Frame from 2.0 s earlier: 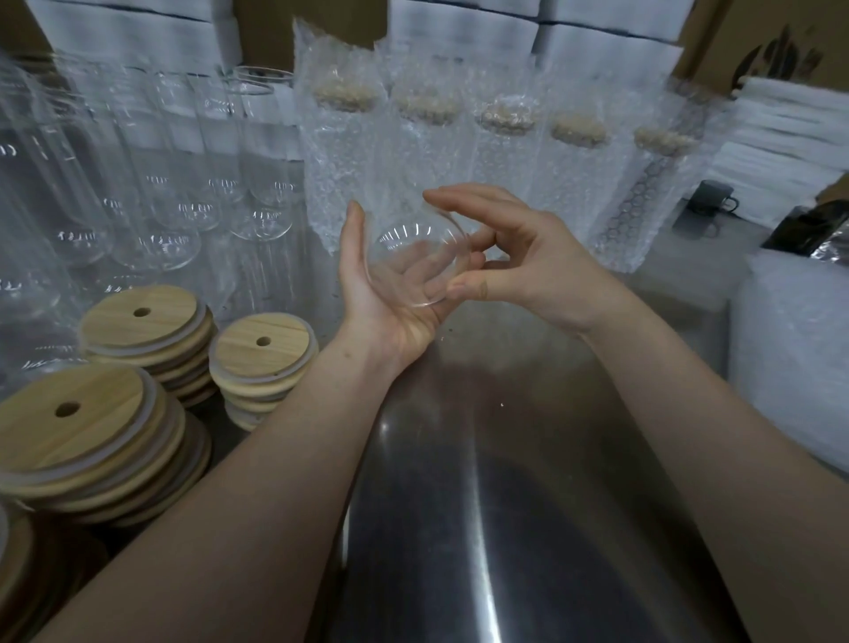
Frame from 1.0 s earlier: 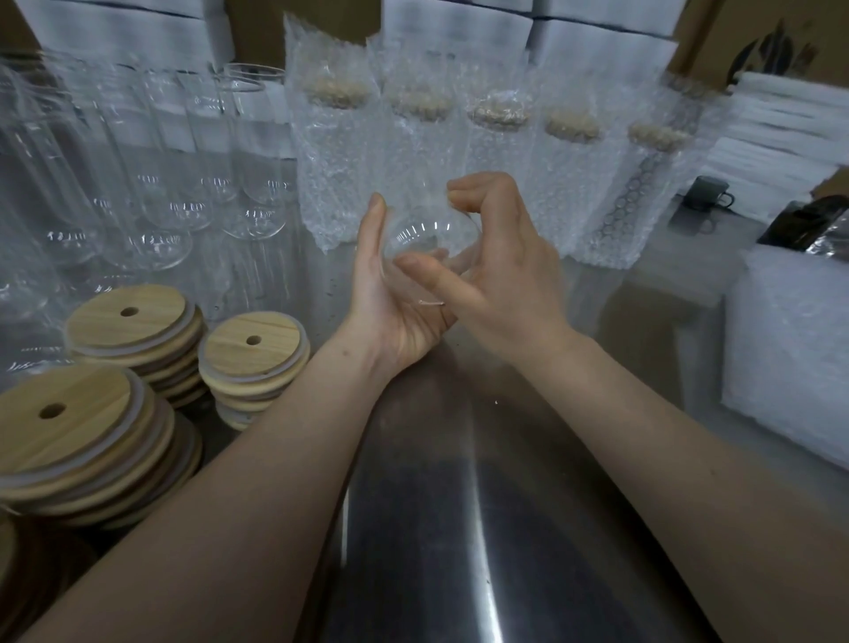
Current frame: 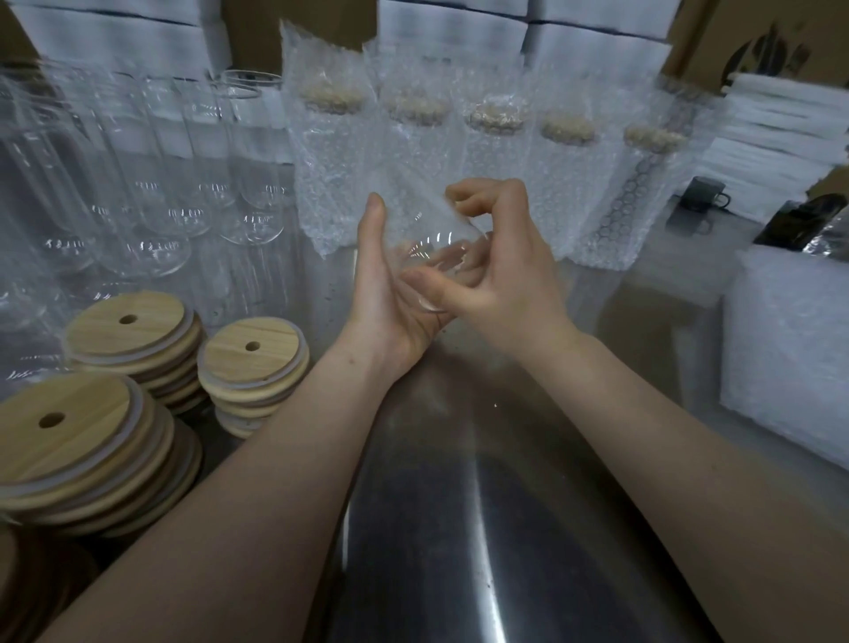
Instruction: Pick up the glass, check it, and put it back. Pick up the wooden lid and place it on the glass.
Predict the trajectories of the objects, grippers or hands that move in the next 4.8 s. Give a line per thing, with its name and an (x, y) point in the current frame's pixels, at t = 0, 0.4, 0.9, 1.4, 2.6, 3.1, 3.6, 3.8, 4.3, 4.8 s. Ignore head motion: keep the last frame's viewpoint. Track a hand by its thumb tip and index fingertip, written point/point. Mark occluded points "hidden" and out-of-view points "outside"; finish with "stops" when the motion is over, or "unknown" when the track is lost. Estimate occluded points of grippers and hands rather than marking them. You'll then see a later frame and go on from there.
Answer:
clear drinking glass: (424, 241) (423, 234) (422, 227) (434, 218) hidden hidden (418, 227) stops
round wooden lid: (252, 350) (252, 350) (252, 350) (252, 350) (252, 350) (251, 352) (529, 156) (528, 211) (515, 238) (526, 241)
left hand: (383, 195)/(463, 233) (387, 192)/(437, 229) (423, 203)/(396, 197) (481, 238)/(396, 183) (449, 208)/(377, 177) unknown
right hand: (402, 268)/(456, 203) (466, 211)/(469, 214) (506, 252)/(488, 200) (537, 244)/(515, 233) (400, 212)/(371, 203) (229, 389)/(228, 301) (517, 141)/(523, 125) (546, 186)/(499, 201) (550, 203)/(489, 209) (493, 218)/(497, 222)

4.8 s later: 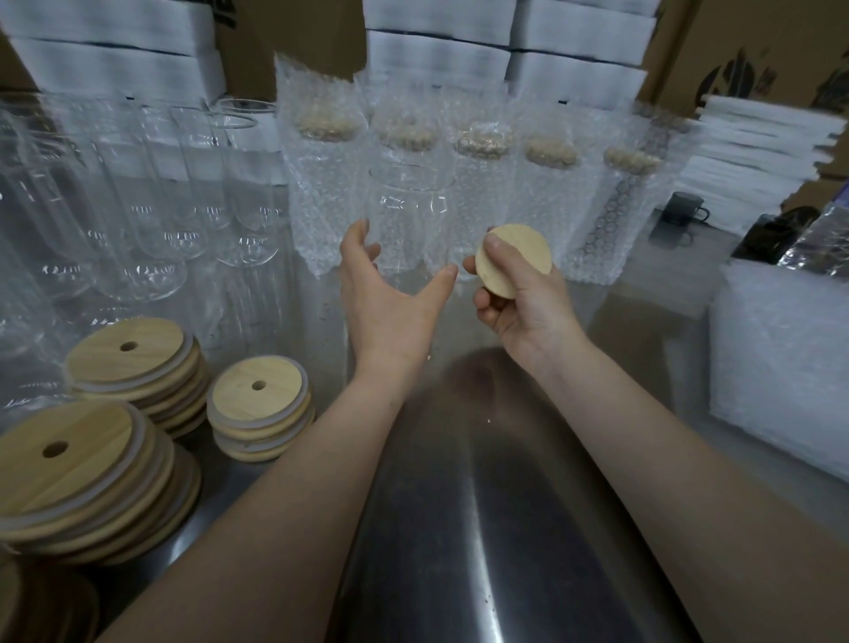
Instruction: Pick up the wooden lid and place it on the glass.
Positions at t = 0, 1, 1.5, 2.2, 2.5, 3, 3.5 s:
round wooden lid: (513, 260) (497, 258) (502, 262) (492, 255) (493, 258) (491, 260) (509, 239)
right hand: (481, 239)/(485, 242) (495, 226)/(493, 219) (522, 218)/(485, 245) (469, 251)/(485, 238) (477, 245)/(488, 232) (503, 251)/(500, 232) (529, 216)/(510, 216)

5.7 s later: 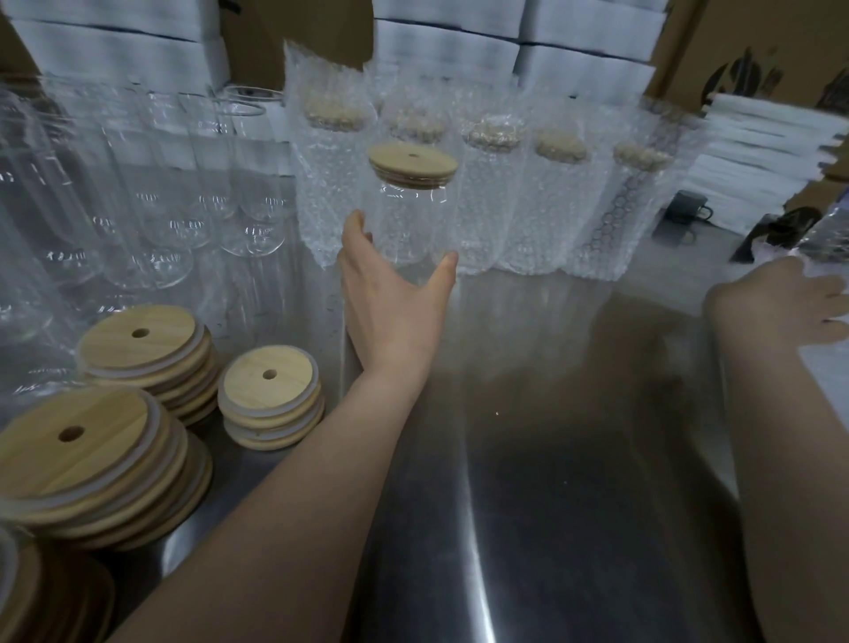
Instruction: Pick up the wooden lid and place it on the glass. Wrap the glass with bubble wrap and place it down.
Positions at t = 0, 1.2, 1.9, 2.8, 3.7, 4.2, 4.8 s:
clear drinking glass: hidden (371, 241) (371, 241) (371, 241) (371, 241) (370, 239) (442, 174)
round wooden lid: hidden (372, 156) (372, 156) (372, 156) (372, 156) (373, 154) (531, 78)
bubble wrap bag: hidden (528, 270) (499, 285) (503, 298) (507, 286) (552, 291) (570, 302)

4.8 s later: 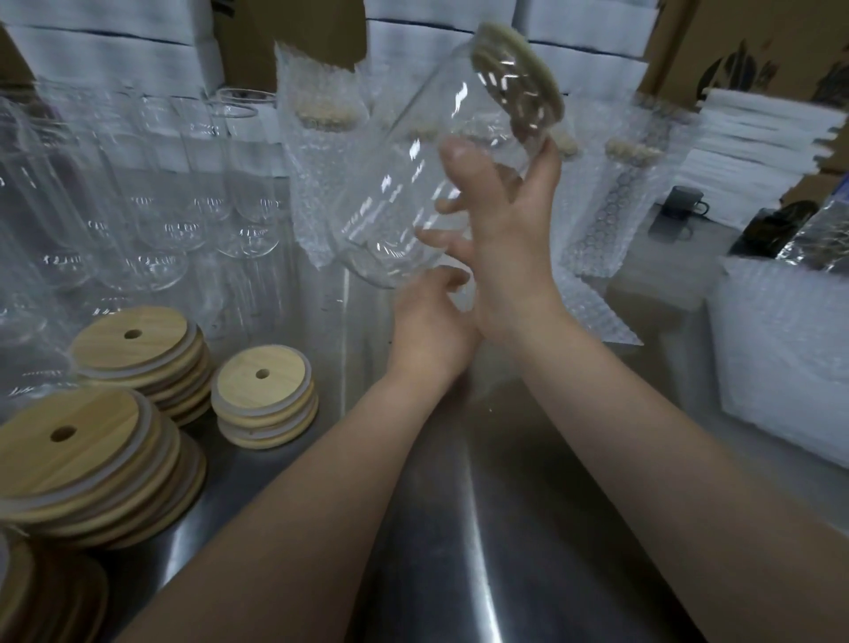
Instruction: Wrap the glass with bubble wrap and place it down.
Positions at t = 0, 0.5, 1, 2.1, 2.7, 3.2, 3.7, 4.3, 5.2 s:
clear drinking glass: (431, 172) (517, 188) (516, 201) (497, 210) (519, 216) (491, 218) (520, 194) (510, 213) (473, 261)
round wooden lid: (517, 76) (587, 93) (559, 101) (511, 121) (558, 133) (522, 120) (557, 92) (534, 114) (484, 168)
bubble wrap bag: (564, 298) (504, 297) (507, 303) (509, 304) (502, 311) (477, 317) (488, 288) (477, 281) (470, 296)
left hand: (463, 299)/(466, 287) (464, 304)/(454, 247) (474, 307)/(451, 232) (422, 250)/(418, 238) (498, 302)/(418, 230) (512, 262)/(414, 191) (545, 300)/(422, 187) (517, 272)/(422, 219) (508, 262)/(433, 218)
right hand: (442, 150)/(498, 125) (516, 152)/(565, 138) (499, 175)/(563, 131) (476, 220)/(539, 128) (491, 193)/(571, 154) (467, 197)/(545, 145) (495, 174)/(581, 123) (480, 188)/(576, 94) (451, 226)/(503, 159)

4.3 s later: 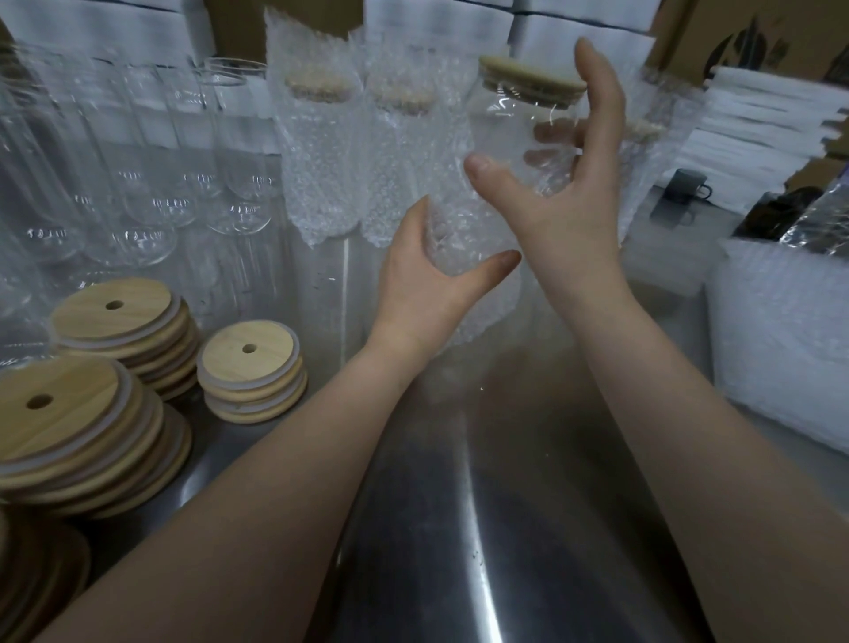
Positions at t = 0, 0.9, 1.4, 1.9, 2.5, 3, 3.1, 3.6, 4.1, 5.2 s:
clear drinking glass: (504, 186) (467, 236) (467, 243) (467, 244) (468, 246) (462, 247) (460, 247) (462, 245) (456, 239) (645, 219)
round wooden lid: (531, 80) (479, 137) (487, 151) (488, 152) (489, 158) (475, 160) (475, 160) (481, 157) (459, 141) (704, 148)
bubble wrap bag: (471, 259) (463, 273) (467, 247) (468, 217) (468, 218) (461, 217) (460, 220) (461, 234) (456, 227) (639, 212)
left hand: (511, 248)/(415, 194) (501, 236)/(426, 193) (505, 239)/(436, 182) (449, 182)/(447, 171) (434, 136)/(443, 143) (420, 136)/(424, 105) (415, 151)/(423, 122) (407, 174)/(423, 156) (427, 171)/(400, 175) (479, 289)/(485, 279)
right hand: (473, 157)/(575, 58) (442, 198)/(498, 128) (546, 131)/(512, 124) (536, 167)/(517, 138) (530, 149)/(540, 138) (530, 158)/(533, 125) (529, 170)/(534, 144) (528, 192)/(529, 167) (484, 123)/(488, 170) (644, 146)/(712, 152)

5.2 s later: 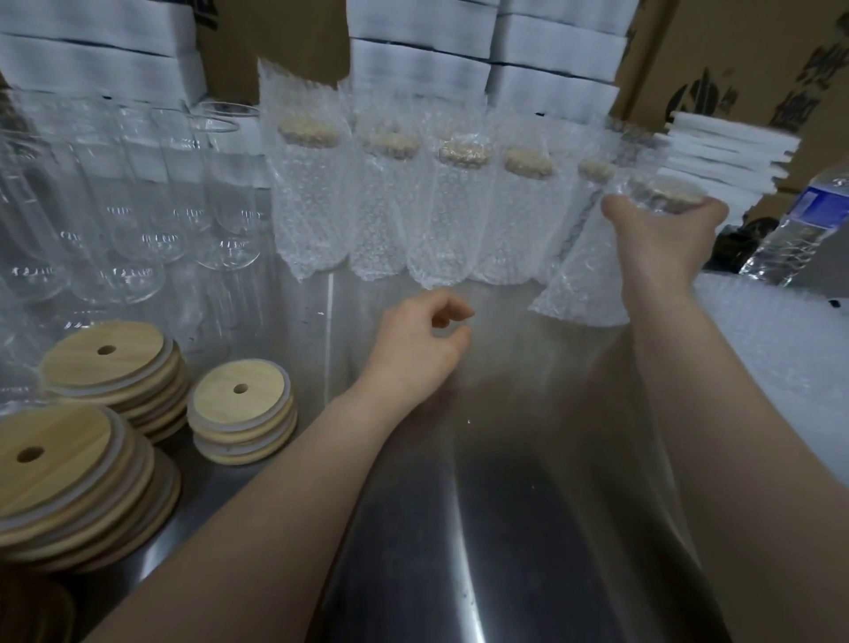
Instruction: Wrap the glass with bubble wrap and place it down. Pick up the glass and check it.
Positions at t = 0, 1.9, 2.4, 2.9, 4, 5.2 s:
round wooden lid: (665, 196) (638, 193) stops
clear drinking glass: (222, 192) (222, 192) (215, 197) (311, 219) (429, 224) (404, 260)
right hand: (612, 191)/(673, 197) (180, 173)/(186, 121) (204, 157)/(200, 153) (350, 149)/(353, 157) (475, 220)/(433, 230) (411, 281)/(425, 234)

